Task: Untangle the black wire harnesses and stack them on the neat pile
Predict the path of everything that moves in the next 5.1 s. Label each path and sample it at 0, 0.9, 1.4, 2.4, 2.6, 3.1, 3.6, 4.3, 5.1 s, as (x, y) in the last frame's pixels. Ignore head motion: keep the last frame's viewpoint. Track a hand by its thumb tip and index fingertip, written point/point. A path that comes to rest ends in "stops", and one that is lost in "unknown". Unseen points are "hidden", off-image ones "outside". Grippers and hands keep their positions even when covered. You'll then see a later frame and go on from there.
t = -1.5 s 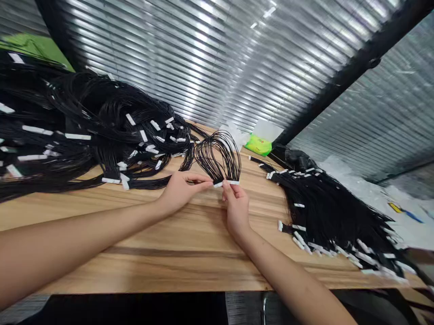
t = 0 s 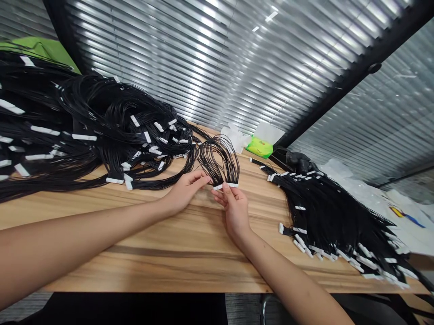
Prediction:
left hand: (211, 177)/(208, 186) (214, 183)/(213, 184) (213, 183)/(215, 183) (213, 182)/(215, 181) (213, 183)/(211, 184) (212, 182)/(209, 184) (212, 182)/(210, 180) (208, 177)/(212, 176) (213, 183)/(212, 181)
right hand: (224, 183)/(221, 187) (225, 182)/(222, 186) (226, 181)/(223, 184) (224, 182)/(222, 184) (223, 183)/(221, 186) (224, 181)/(221, 184) (228, 180)/(225, 183) (233, 178)/(231, 183) (228, 182)/(225, 185)

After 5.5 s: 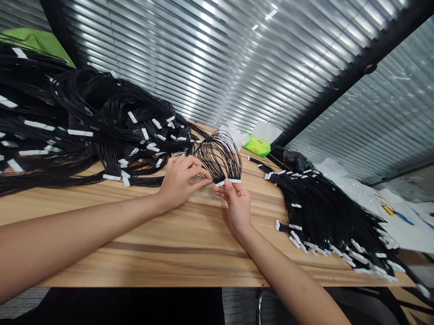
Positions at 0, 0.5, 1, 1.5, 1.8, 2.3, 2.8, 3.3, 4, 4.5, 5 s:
left hand: (210, 179)/(208, 176) (212, 182)/(204, 181) (213, 196)/(208, 195) (208, 180)/(213, 173) (208, 181)/(215, 181) (208, 180)/(214, 180) (209, 182)/(214, 180) (211, 180)/(210, 180) (192, 153)/(186, 167) (200, 160)/(202, 164) (194, 158)/(196, 164)
right hand: (226, 179)/(222, 182) (230, 177)/(227, 182) (232, 177)/(229, 180) (233, 176)/(230, 180) (232, 176)/(228, 181) (225, 178)/(222, 181) (226, 178)/(223, 181) (222, 179)/(219, 183) (234, 176)/(231, 179) stops

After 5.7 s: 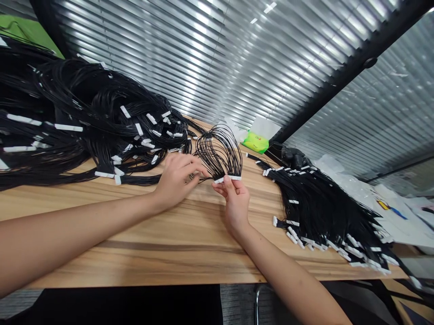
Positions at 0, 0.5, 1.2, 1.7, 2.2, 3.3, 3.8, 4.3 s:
black wire harness with white connectors: (220, 154) (213, 156) (214, 155) (212, 158) (217, 154) (223, 152) (213, 156) (202, 174)
left hand: (199, 172)/(206, 175) (206, 174)/(203, 177) (186, 159)/(184, 163) (190, 154)/(188, 159) (192, 156)/(188, 165) (197, 159)/(196, 139) (192, 155)/(198, 146) (202, 170)/(204, 174)
right hand: (226, 176)/(222, 178) (217, 179)/(213, 180) (222, 178)/(217, 181) (224, 184)/(217, 184) (230, 174)/(226, 179) (229, 173)/(224, 177) (225, 180)/(221, 185) (225, 189)/(220, 193)

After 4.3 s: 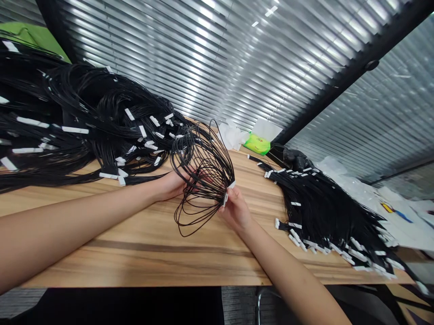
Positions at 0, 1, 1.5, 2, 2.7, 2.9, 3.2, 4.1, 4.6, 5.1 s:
black wire harness with white connectors: (204, 176) (230, 154) (221, 156) (219, 159) (195, 170) (192, 177) (188, 196) (187, 188) (187, 186) (188, 183)
left hand: (204, 172)/(207, 176) (193, 185)/(213, 181) (196, 170)/(207, 169) (200, 164)/(188, 164) (200, 170)/(204, 169) (200, 168)/(204, 172) (204, 179)/(205, 185) (206, 174)/(206, 176) stops
right hand: (228, 191)/(223, 195) (237, 174)/(233, 177) (227, 178)/(222, 181) (229, 178)/(226, 181) (211, 182)/(206, 189) (214, 182)/(209, 190) (218, 190)/(213, 198) (211, 188)/(206, 195) (210, 188)/(206, 195) (212, 186)/(209, 193)

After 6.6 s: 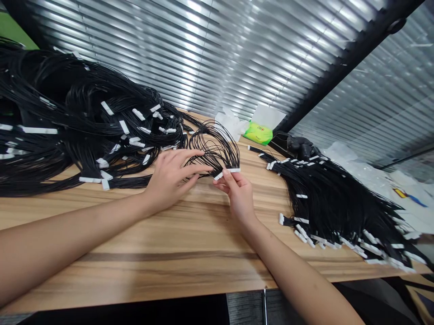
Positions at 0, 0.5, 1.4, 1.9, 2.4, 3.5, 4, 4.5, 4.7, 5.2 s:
black wire harness with white connectors: (215, 151) (211, 155) (215, 150) (215, 152) (208, 162) (206, 162) (213, 159) (218, 155) (214, 159) (210, 150)
left hand: (197, 173)/(209, 169) (200, 175)/(200, 174) (194, 168)/(188, 177) (189, 162)/(190, 177) (187, 158)/(190, 146) (193, 168)/(202, 156) (196, 174)/(199, 168) (189, 158)/(189, 153) (191, 160)/(190, 155) (172, 152)/(171, 139)
right hand: (225, 170)/(220, 174) (216, 174)/(212, 180) (230, 167)/(229, 170) (231, 172)/(231, 178) (232, 178)/(228, 185) (229, 174)/(230, 182) (235, 173)/(235, 177) (240, 172)/(240, 175) (240, 174)/(238, 177) (226, 173)/(221, 174)

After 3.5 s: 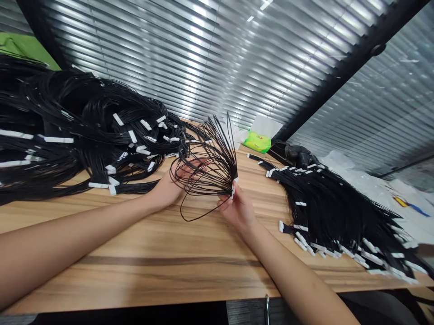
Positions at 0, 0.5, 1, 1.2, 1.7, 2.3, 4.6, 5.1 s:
black wire harness with white connectors: (208, 169) (214, 166) (219, 163) (215, 166) (212, 158) (209, 162) (185, 179) (181, 184)
left hand: (196, 174)/(204, 164) (198, 180)/(201, 175) (192, 165)/(192, 161) (194, 167)/(193, 162) (176, 159)/(176, 148) (204, 186)/(202, 185) (192, 168)/(194, 167) (202, 177)/(207, 179)
right hand: (229, 181)/(230, 189) (235, 180)/(235, 184) (240, 179)/(240, 182) (240, 181)/(238, 184) (226, 179)/(222, 181) (218, 182)/(213, 185) (212, 190)/(207, 194) (205, 196)/(199, 199)

